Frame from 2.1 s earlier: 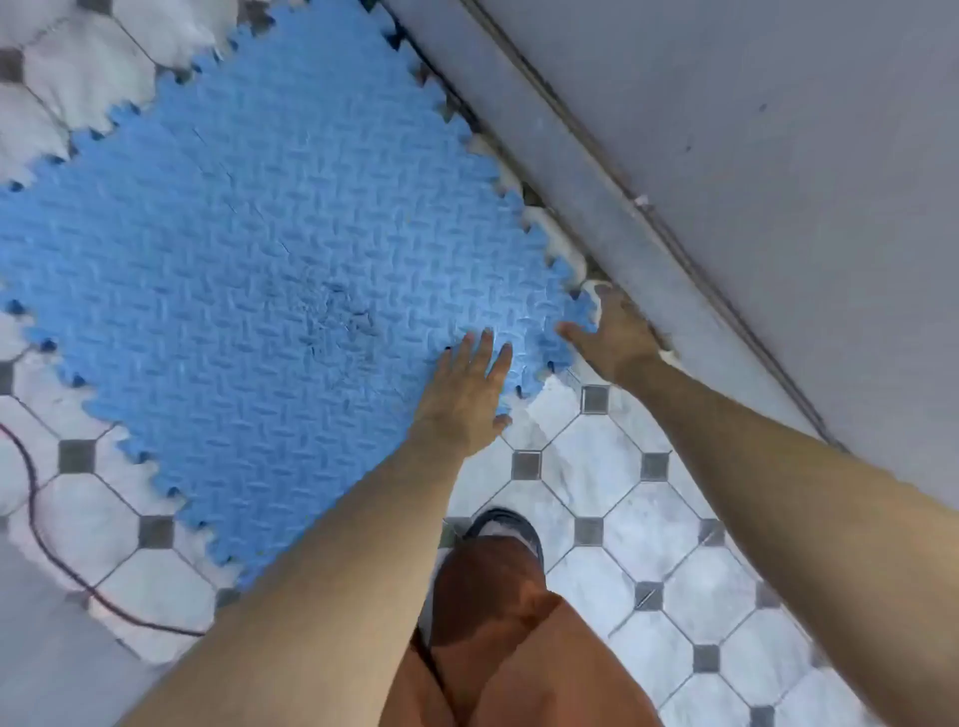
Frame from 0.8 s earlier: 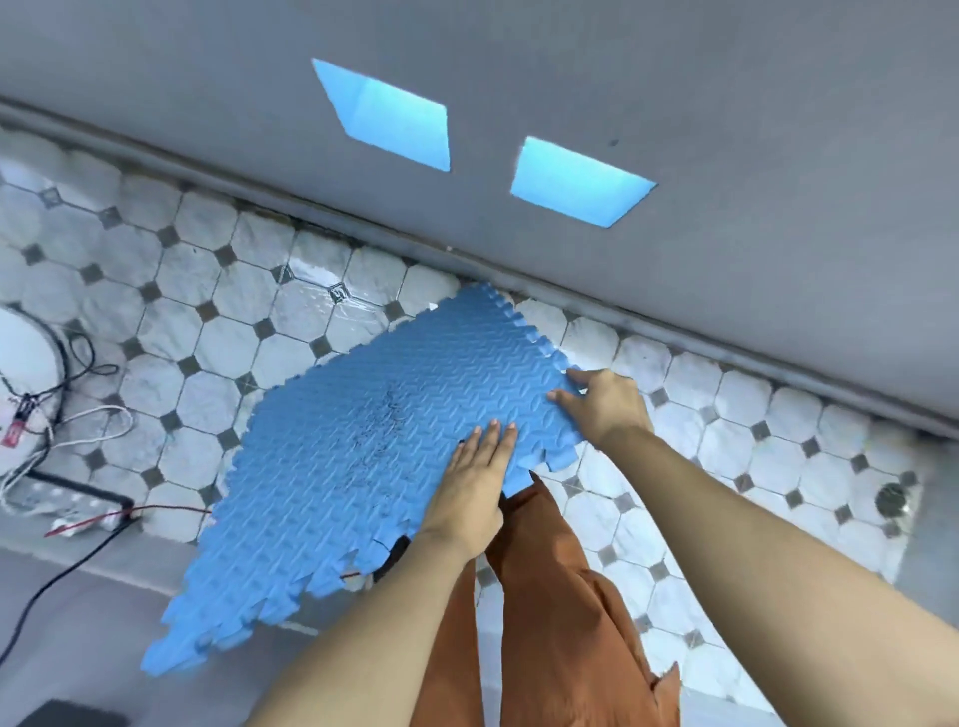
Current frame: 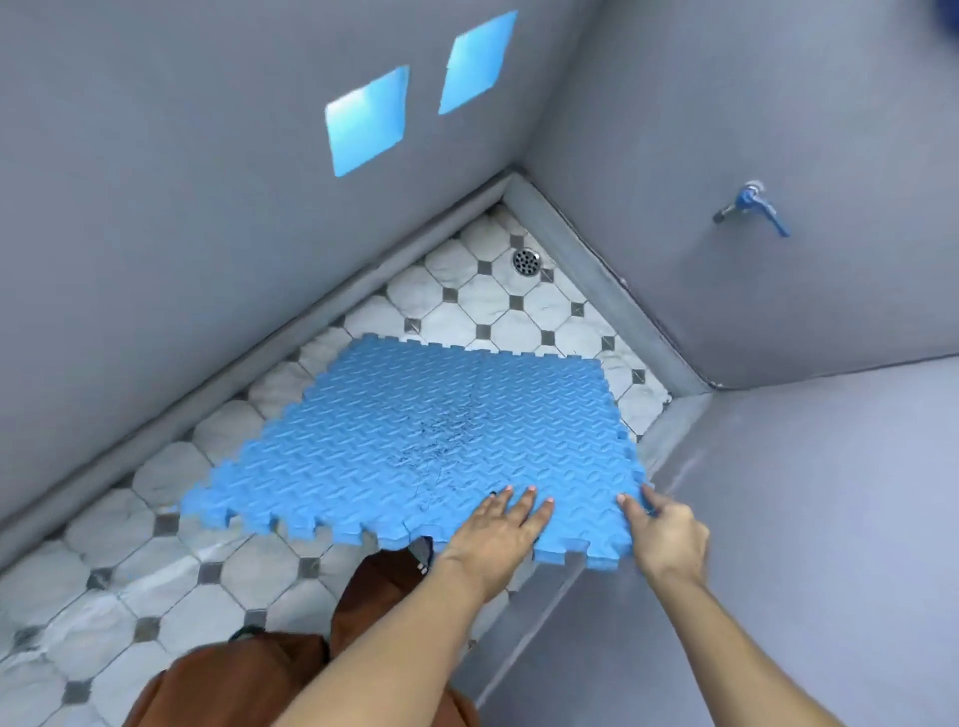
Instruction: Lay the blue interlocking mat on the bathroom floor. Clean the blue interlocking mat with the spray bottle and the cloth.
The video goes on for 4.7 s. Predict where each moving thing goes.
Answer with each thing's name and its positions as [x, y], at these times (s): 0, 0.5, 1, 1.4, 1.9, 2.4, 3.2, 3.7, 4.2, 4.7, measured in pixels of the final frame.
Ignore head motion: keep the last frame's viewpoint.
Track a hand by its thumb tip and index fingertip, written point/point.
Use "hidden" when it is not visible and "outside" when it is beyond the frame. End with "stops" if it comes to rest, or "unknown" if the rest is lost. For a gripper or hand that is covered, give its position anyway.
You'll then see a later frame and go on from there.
blue interlocking foam mat: [442, 435] [525, 376] [528, 364] [507, 373] stops
dark blue cloth: [949, 12] [949, 12] [949, 12] [949, 12] [949, 12] [949, 12] outside [556, 210] [423, 329] [432, 325]
orange spray bottle: hidden hidden hidden hidden outside outside outside [598, 431] [520, 467] [515, 456]
left hand: [494, 530]/[552, 486] [539, 476]/[570, 445] [492, 453]/[509, 429] [435, 410]/[445, 364] [613, 330]/[639, 269] outside outside [549, 197]/[565, 191] [430, 348]/[446, 322] [445, 333]/[458, 308]
right hand: [622, 493]/[642, 486] [634, 475]/[645, 473] [561, 493]/[577, 479] [519, 472]/[551, 484] [705, 360]/[772, 370] outside outside [648, 315]/[653, 305] [518, 370]/[521, 387] [518, 364]/[518, 381]

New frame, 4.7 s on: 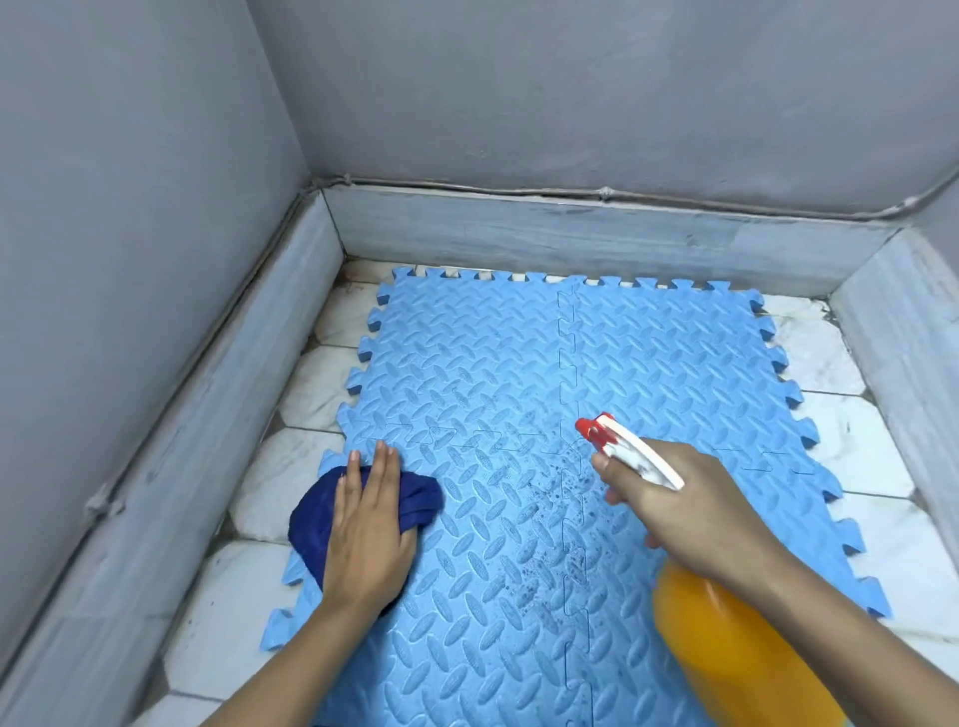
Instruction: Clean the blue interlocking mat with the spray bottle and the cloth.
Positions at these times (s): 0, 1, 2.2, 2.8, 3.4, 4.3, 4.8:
dark blue cloth: [363, 517] [385, 509] [472, 490] [488, 498] [547, 581] stops
orange spray bottle: [727, 630] [896, 698] outside outside outside outside outside
left hand: [398, 510]/[387, 446] [435, 498]/[393, 440] [499, 480]/[479, 427] [510, 495]/[479, 430] [610, 515]/[575, 409] outside [931, 540]/[909, 393]
right hand: [591, 453]/[621, 490] [771, 507]/[788, 530] [895, 664]/[921, 705] outside outside outside unknown

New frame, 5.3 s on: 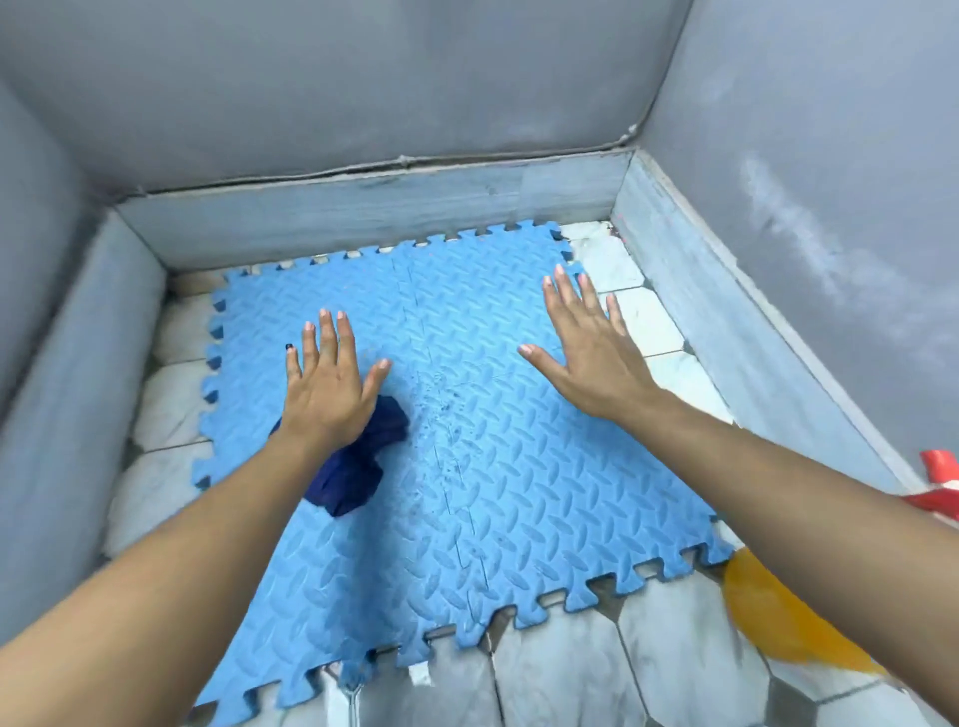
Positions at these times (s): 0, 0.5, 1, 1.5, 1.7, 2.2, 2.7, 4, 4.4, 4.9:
dark blue cloth: [349, 457] [447, 390] [346, 293] [345, 262] [339, 396] [379, 278] [484, 341] [509, 428] [549, 446] [333, 500]
left hand: [387, 362]/[341, 317] [474, 433]/[475, 388] [365, 360]/[358, 336] [351, 306]/[338, 282] [356, 470]/[350, 424] [400, 307]/[390, 286] [509, 383]/[495, 343] [519, 486]/[523, 441] [546, 489]/[558, 445] [365, 555]/[367, 496]
right hand: [524, 345]/[549, 281] [512, 353]/[513, 324] [514, 352]/[516, 327] [515, 352]/[517, 324] [517, 351]/[518, 324] [517, 348]/[521, 320] [594, 351]/[602, 323] [606, 348]/[614, 326] [604, 349]/[615, 326] [600, 364]/[606, 342]

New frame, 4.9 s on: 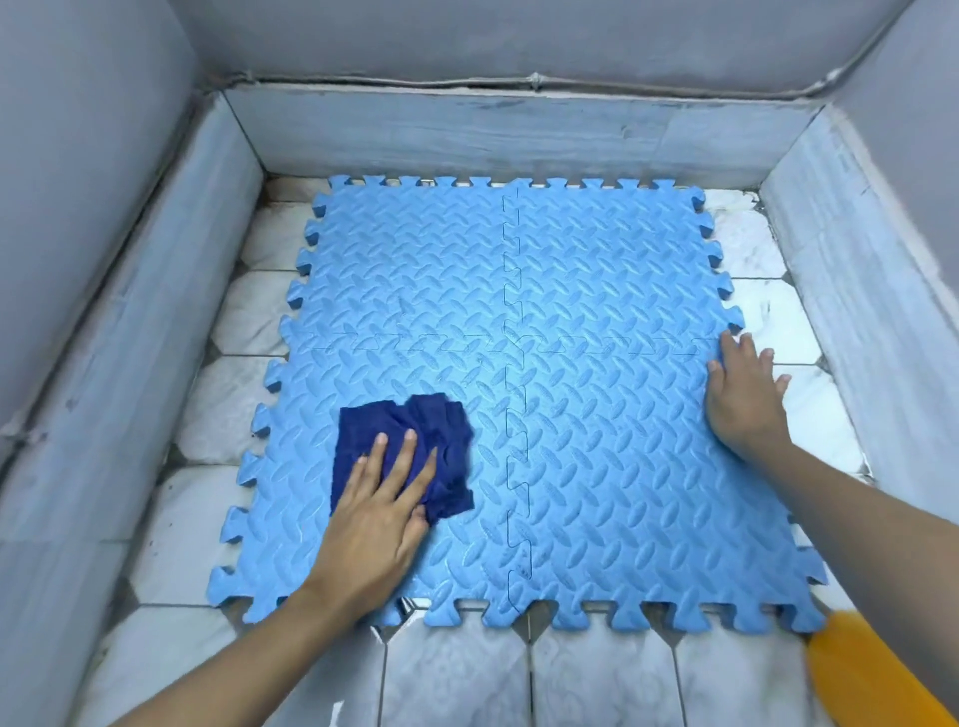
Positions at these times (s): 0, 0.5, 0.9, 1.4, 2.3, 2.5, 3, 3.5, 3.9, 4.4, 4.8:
dark blue cloth: [405, 454] [455, 403] [557, 410] [437, 313] [394, 112] [394, 112] [394, 112] [394, 112] [394, 112] [442, 302] [601, 215]
left hand: [422, 512]/[432, 451] [433, 427]/[433, 372] [551, 470]/[581, 430] [436, 360]/[425, 316] outside outside outside outside outside [458, 345]/[424, 317] [616, 274]/[611, 242]
right hand: [715, 362]/[727, 338] [713, 381]/[721, 344] [631, 359]/[655, 325] [644, 356]/[657, 326] outside outside outside outside outside [671, 255]/[700, 215] [672, 332]/[686, 305]

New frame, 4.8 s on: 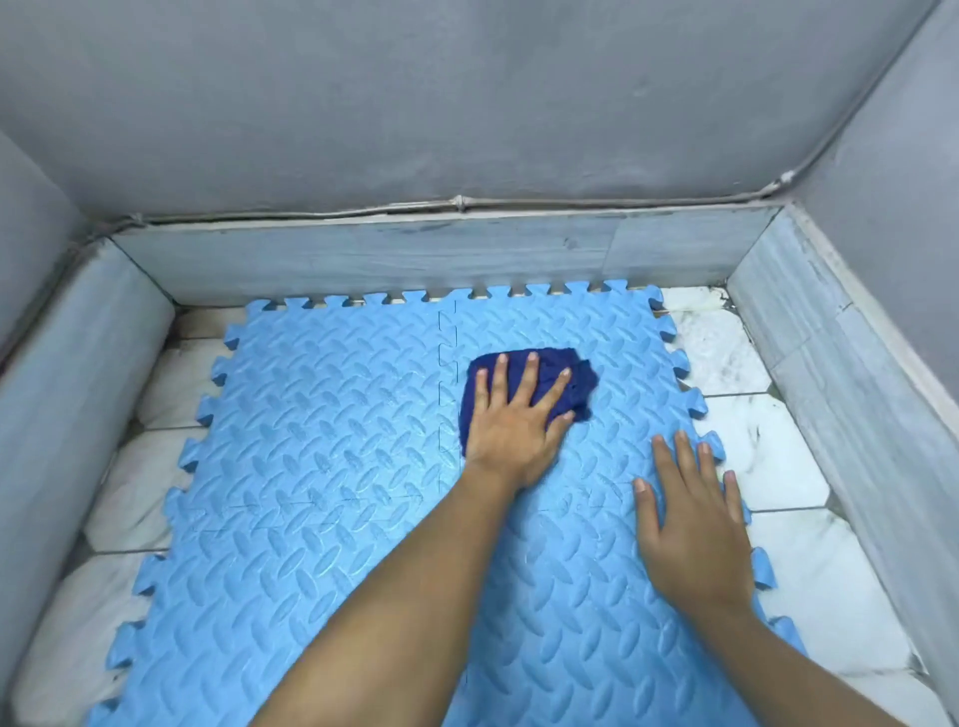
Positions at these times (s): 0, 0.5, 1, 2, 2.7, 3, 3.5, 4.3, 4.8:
dark blue cloth: [527, 393] [266, 383] [562, 331] [383, 654] [609, 567] [469, 591] [658, 484] [480, 573] [570, 534]
left hand: [572, 410]/[564, 367] [283, 406]/[264, 389] [589, 329]/[577, 299] [377, 714]/[392, 621] [625, 590]/[640, 532] [496, 673]/[500, 597] [673, 508]/[684, 457] [533, 662]/[538, 569] [601, 593]/[608, 522]
right hand: [645, 484]/[659, 441] [658, 484]/[666, 444] [680, 501]/[670, 443] [675, 564]/[683, 509] outside/[790, 689] outside/[784, 682] outside/[761, 659] outside/[713, 676] outside

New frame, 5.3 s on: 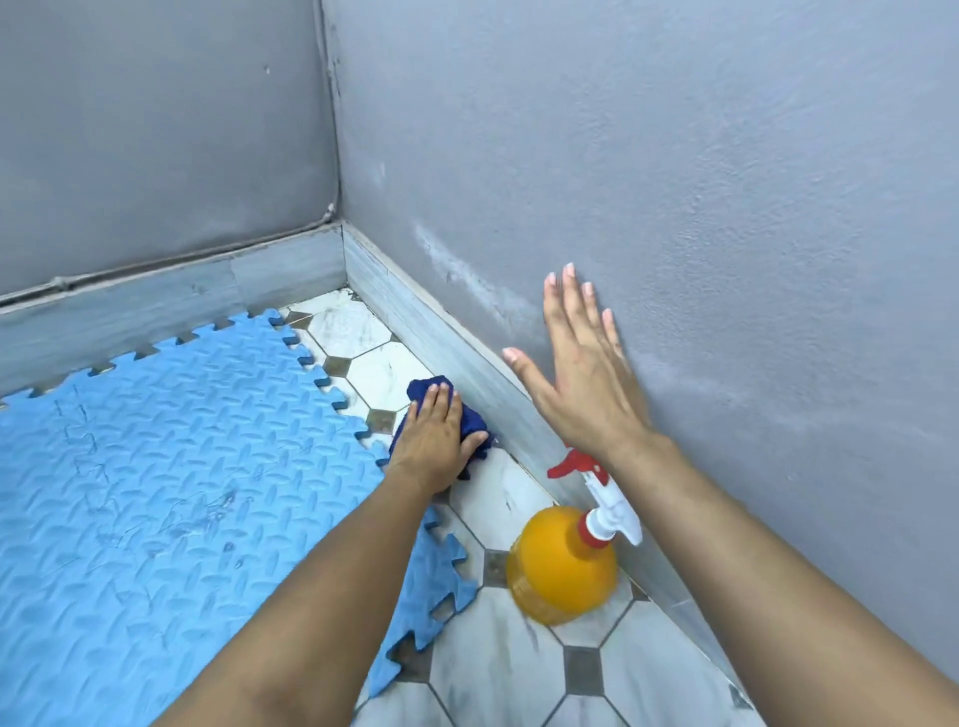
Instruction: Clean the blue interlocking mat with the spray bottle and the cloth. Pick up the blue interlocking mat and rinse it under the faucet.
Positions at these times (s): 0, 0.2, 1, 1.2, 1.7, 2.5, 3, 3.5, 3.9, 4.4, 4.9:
blue interlocking foam mat: [157, 525] [157, 525] [157, 525] [157, 525] [108, 565] outside outside outside outside outside outside
dark blue cloth: [445, 423] [443, 461] [443, 461] [443, 461] [443, 461] hidden hidden hidden hidden hidden hidden
left hand: [481, 426]/[452, 386] [496, 428]/[456, 367] outside outside outside outside outside outside outside outside outside
right hand: [509, 346]/[554, 273] [488, 379]/[529, 281] [258, 364]/[269, 294] [266, 397]/[300, 342] [270, 388]/[328, 388] [214, 129]/[257, 178] outside outside outside outside outside

